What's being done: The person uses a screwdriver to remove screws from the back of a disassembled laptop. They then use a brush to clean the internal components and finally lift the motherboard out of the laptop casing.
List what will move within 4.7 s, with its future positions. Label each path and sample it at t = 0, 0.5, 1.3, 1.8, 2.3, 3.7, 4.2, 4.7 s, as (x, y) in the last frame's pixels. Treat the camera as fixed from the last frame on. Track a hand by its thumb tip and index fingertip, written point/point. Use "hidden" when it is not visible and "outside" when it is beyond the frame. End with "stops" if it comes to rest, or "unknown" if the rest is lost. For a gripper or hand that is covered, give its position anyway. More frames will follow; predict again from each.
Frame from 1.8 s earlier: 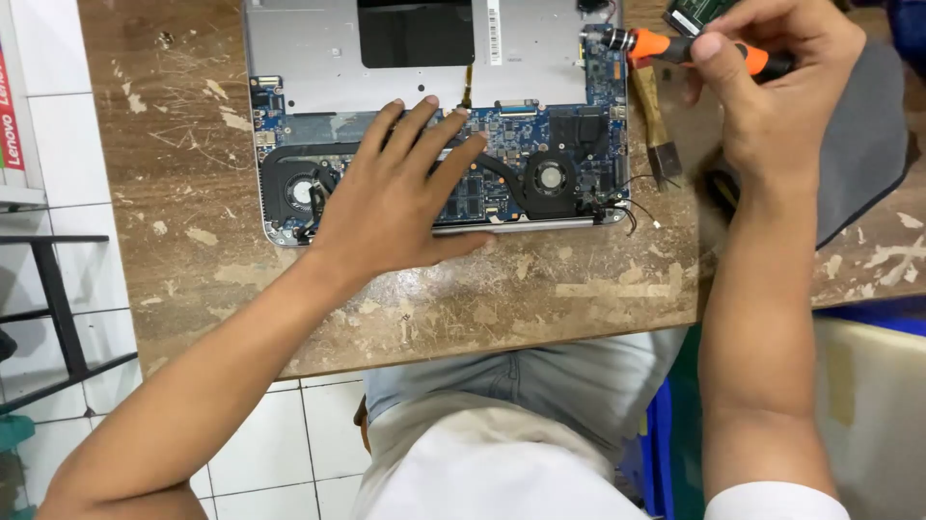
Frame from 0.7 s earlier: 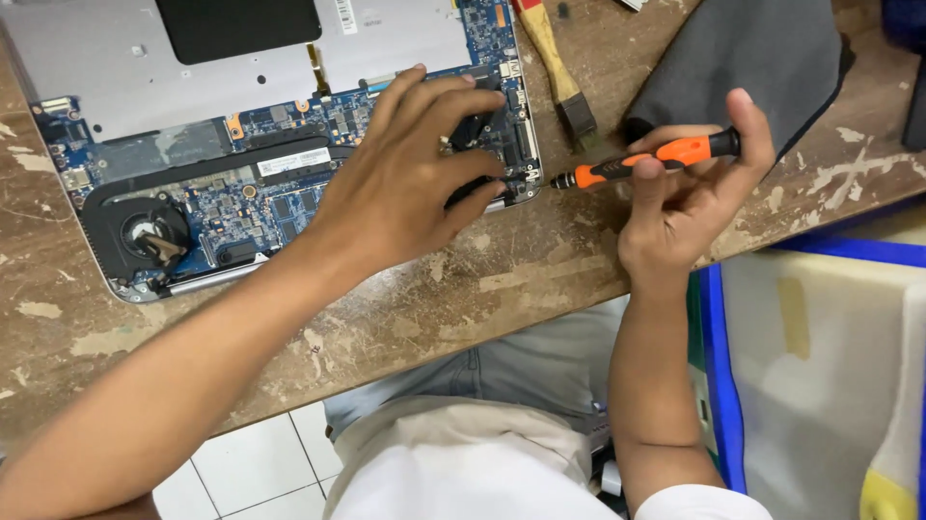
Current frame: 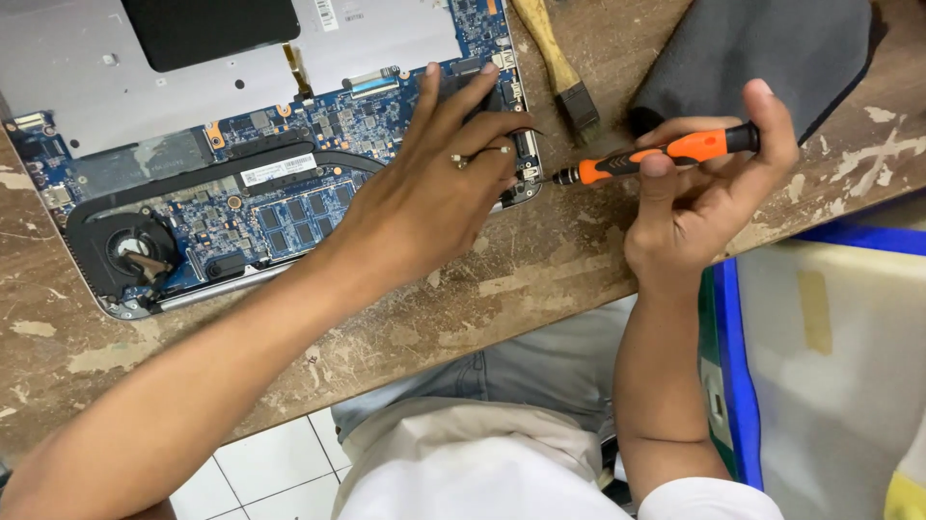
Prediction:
orange and black screwdriver: (657, 157) (655, 158) (641, 175) (616, 171) (585, 171) (566, 181) (581, 175) (563, 172)
left hand: (512, 181)/(476, 196) (479, 186)/(508, 167) (515, 170)/(499, 173) (515, 172)/(502, 170) (516, 173)/(514, 166) (615, 199)/(630, 188) (636, 224)/(595, 175) (631, 227)/(570, 178)
right hand: (656, 152)/(751, 96) (657, 155)/(756, 98) (638, 180)/(736, 124) (603, 178)/(686, 118) (547, 191)/(624, 125) (579, 172)/(558, 164) (556, 166)/(557, 173) (549, 168)/(562, 168)

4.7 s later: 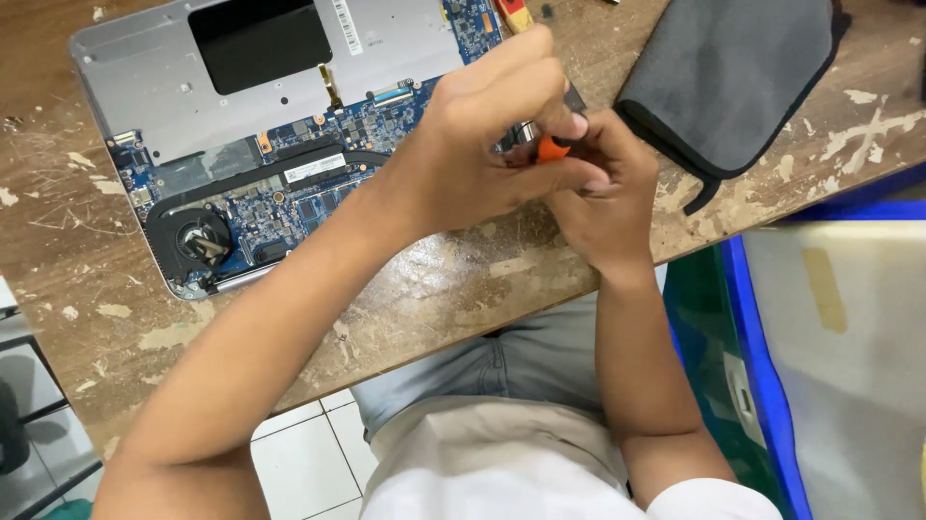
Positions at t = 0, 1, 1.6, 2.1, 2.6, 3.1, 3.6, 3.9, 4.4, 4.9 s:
left hand: (603, 175)/(550, 139) (587, 168)/(568, 147) (579, 158)/(578, 148) (584, 164)/(564, 146) (593, 187)/(582, 131) (559, 146)/(584, 134) (585, 157)/(574, 137) (574, 148)/(587, 134) (582, 168)/(559, 140) (550, 151)/(579, 134)
right hand: (545, 154)/(555, 152) (555, 165)/(542, 166) (546, 167)/(522, 152) (530, 171)/(524, 156) (550, 165)/(542, 162) (547, 167)/(518, 151) (524, 170)/(531, 156) (544, 172)/(534, 176) (534, 170)/(531, 153) (550, 169)/(531, 136)

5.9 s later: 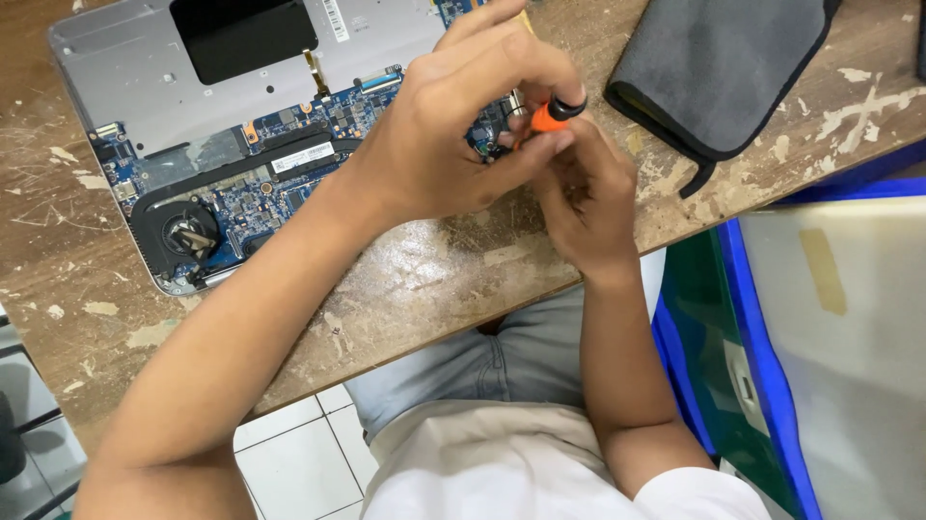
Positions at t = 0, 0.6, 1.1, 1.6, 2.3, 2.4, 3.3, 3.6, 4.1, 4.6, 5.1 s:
orange and black screwdriver: (547, 118) (551, 121) (589, 113) (675, 116) (684, 118) (683, 120) (658, 140) (634, 140) (605, 138) (621, 134) (643, 142)
left hand: (568, 113)/(566, 104) (556, 129)/(593, 91) (541, 106)/(571, 48) (552, 156)/(509, 155) (551, 167)/(548, 160) (547, 163)/(548, 160) (338, 186)/(345, 200) (77, 168)/(65, 167) (9, 136)/(21, 117) (16, 136)/(23, 126) (30, 133)/(29, 138)
right hand: (530, 148)/(524, 127) (544, 148)/(531, 107) (555, 138)/(563, 106) (622, 132)/(650, 121) (633, 132)/(655, 118) (631, 134)/(656, 117) (616, 146)/(656, 131) (635, 135)/(634, 133) (603, 141)/(581, 148) (621, 123)/(613, 116) (603, 152)/(639, 138)

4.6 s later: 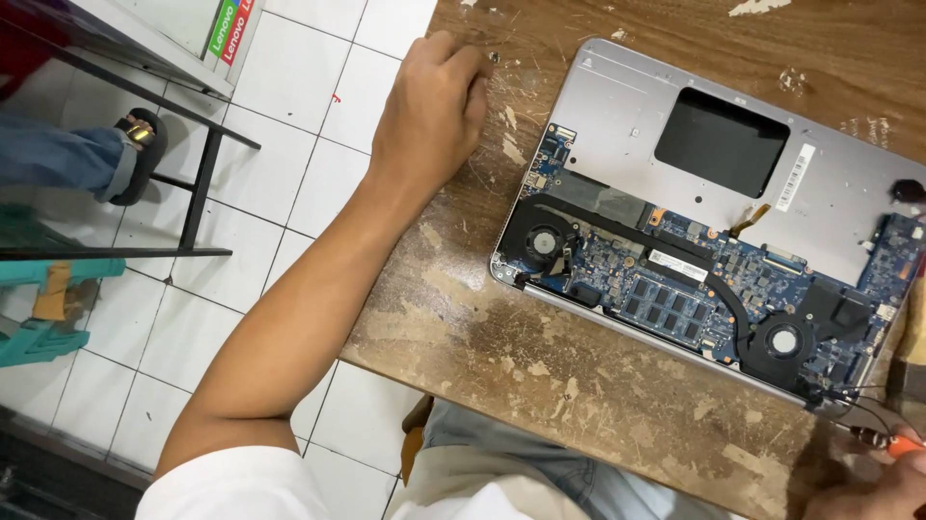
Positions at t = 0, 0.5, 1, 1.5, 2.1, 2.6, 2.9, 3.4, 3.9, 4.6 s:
orange and black screwdriver: (900, 445) outside outside (903, 451) outside (913, 455) outside outside (907, 453) (924, 452)
left hand: (476, 77)/(486, 73) (518, 103)/(516, 106) (510, 152)/(510, 151) (637, 274)/(626, 285) outside outside outside outside outside outside
right hand: (918, 445)/(896, 420) (887, 455)/outside (874, 432)/(916, 434) (845, 422)/(904, 437) (870, 428)/(875, 459) (868, 429)/(881, 428) (900, 458)/(882, 432) (894, 440)/(898, 441) (878, 437)/(853, 422) (855, 427)/(873, 419)

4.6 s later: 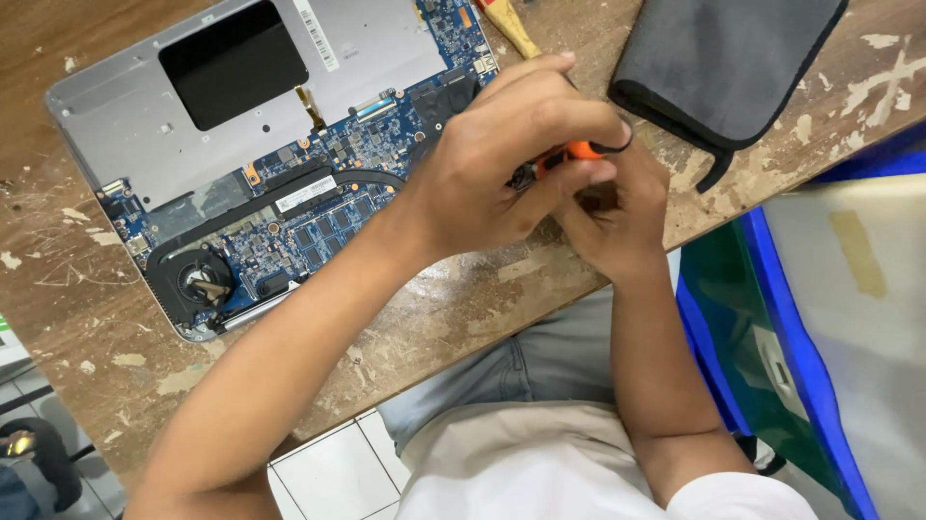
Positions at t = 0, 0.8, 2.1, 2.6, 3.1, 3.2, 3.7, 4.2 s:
orange and black screwdriver: (572, 153) (576, 136) (558, 123) outside outside outside outside outside
left hand: (602, 167)/(615, 141) (590, 146)/(618, 107) (566, 156)/(560, 150) outside (34, 234)/outside (32, 238)/outside outside (5, 202)/outside
right hand: (558, 168)/(570, 146) (549, 160)/(559, 135) (571, 194)/(596, 157) (622, 184)/(613, 144) (600, 164)/(610, 140) (601, 165)/(609, 142) (611, 162)/(623, 139) (597, 174)/(615, 144)

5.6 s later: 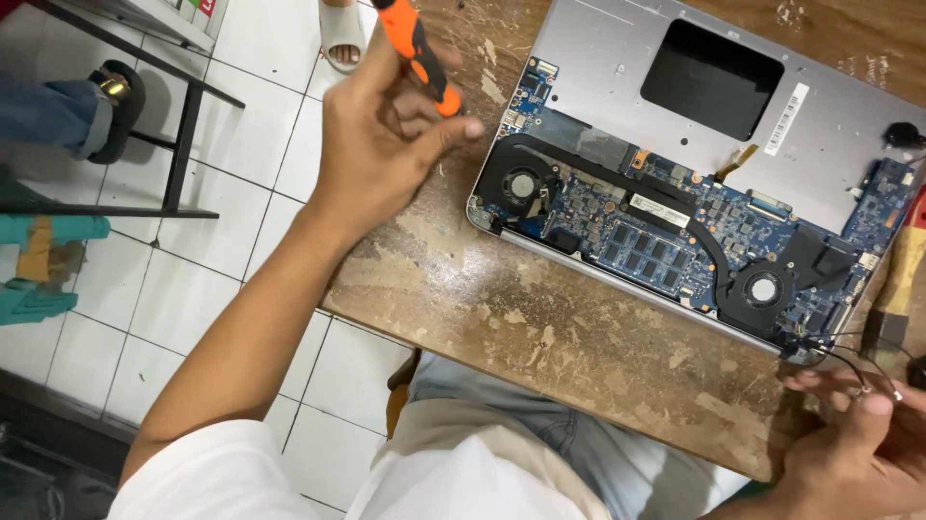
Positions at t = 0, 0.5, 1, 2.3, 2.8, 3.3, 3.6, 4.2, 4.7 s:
orange and black screwdriver: (417, 51) (457, 154) (468, 147) (485, 200) (475, 199) (484, 191) (489, 186) (483, 198) (500, 188)
left hand: (485, 124)/(452, 59) (496, 206)/(461, 91) (501, 204)/(440, 65) (500, 214)/(507, 132) (522, 199)/(459, 201) (535, 195)/(476, 192) (494, 222)/(527, 190) (502, 217)/(516, 172) (516, 220)/(466, 191)
right hand: (880, 382)/(878, 382) (838, 352)/(851, 349) (722, 309)/(750, 294) (485, 197)/(492, 198) (462, 216)/(468, 201) (472, 209)/(449, 171) (499, 201)/(450, 142) (474, 219)/(470, 164) (477, 219)/(483, 162)

